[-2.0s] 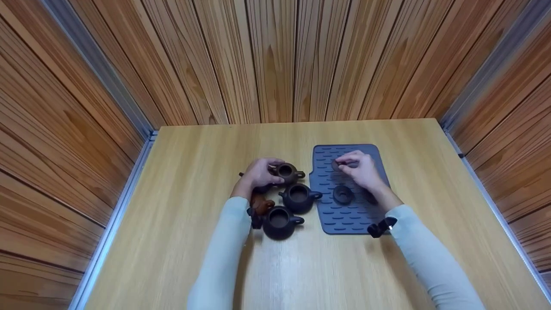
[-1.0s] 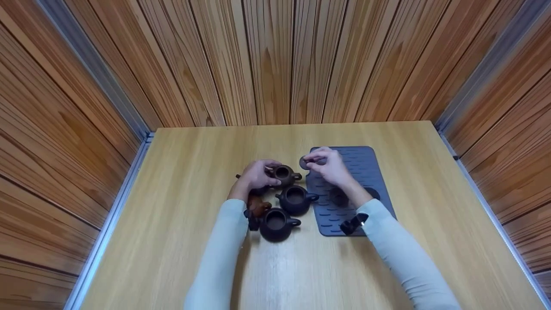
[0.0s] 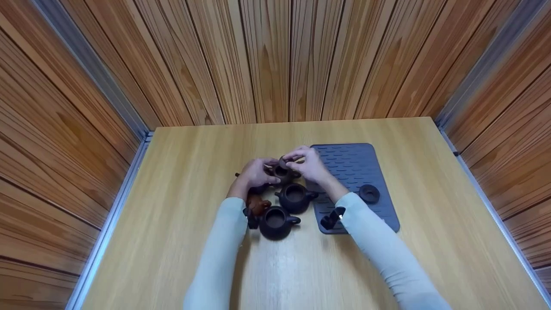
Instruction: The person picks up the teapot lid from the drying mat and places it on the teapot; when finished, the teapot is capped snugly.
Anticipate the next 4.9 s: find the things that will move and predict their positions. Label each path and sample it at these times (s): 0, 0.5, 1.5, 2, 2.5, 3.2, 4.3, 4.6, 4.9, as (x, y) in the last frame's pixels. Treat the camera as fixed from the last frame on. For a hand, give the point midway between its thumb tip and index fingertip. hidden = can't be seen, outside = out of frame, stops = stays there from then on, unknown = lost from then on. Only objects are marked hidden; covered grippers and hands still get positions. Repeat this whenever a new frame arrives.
left hand: (284, 172) (284, 172) (284, 172) (284, 172) (284, 172) (280, 170) (285, 189) (289, 192) (291, 192)
right hand: (289, 162) (288, 166) (285, 169) (285, 169) (285, 170) (287, 170) (291, 173) stops

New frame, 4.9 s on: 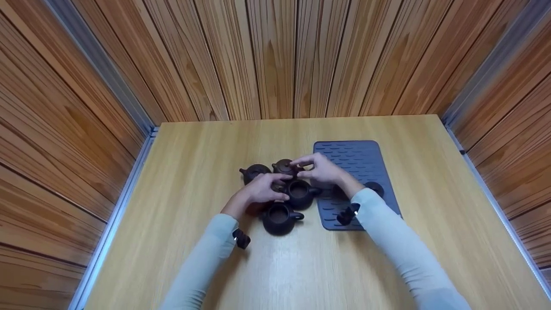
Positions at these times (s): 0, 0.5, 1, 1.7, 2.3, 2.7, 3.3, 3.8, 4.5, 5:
dark round teapot lid: (343, 190) (343, 190) (343, 190) (343, 190) (343, 190) (343, 190) (343, 190) (344, 190) (342, 182) (337, 177)
right hand: (297, 170) (306, 169) (319, 173) (340, 181) (347, 187) (346, 190) (347, 190) (348, 190) (347, 181) (341, 176)

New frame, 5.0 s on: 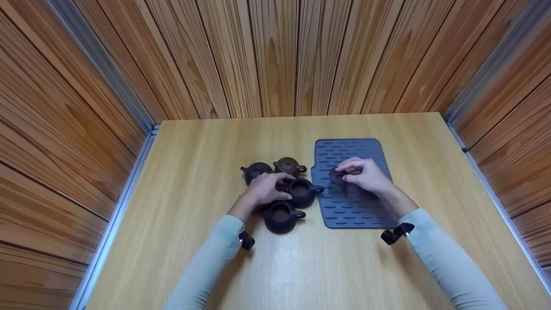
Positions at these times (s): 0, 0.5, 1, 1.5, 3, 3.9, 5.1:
dark round teapot lid: (338, 176) (326, 176) (314, 175) (305, 178) (299, 187) stops
left hand: (297, 188) (298, 188) (298, 188) (298, 188) (298, 188) (296, 189) (281, 194)
right hand: (343, 175) (331, 176) (319, 173) (309, 177) (304, 187) stops

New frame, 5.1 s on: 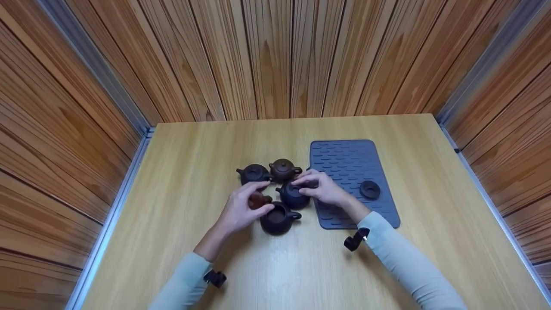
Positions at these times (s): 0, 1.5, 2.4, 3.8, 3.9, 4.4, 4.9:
left hand: (276, 195) (269, 217) (273, 221) stops
right hand: (300, 188) (299, 188) (303, 187) (355, 175) (358, 175) (368, 180) (373, 185)

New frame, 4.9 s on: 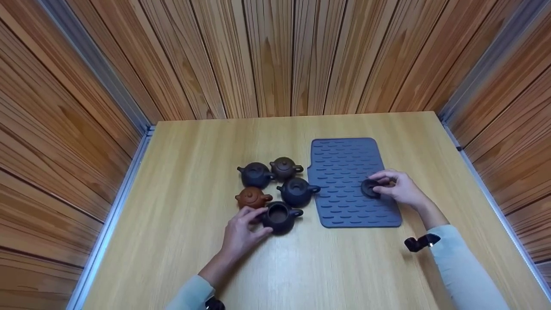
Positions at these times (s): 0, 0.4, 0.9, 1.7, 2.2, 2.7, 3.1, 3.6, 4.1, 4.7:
dark round teapot lid: (371, 187) (371, 187) (371, 187) (362, 182) (349, 182) (334, 183) (320, 185) (300, 193) (286, 199) (278, 210)
right hand: (374, 184) (375, 186) (375, 187) (366, 181) (354, 181) (338, 184) (325, 187) (305, 193) (290, 199) (283, 208)

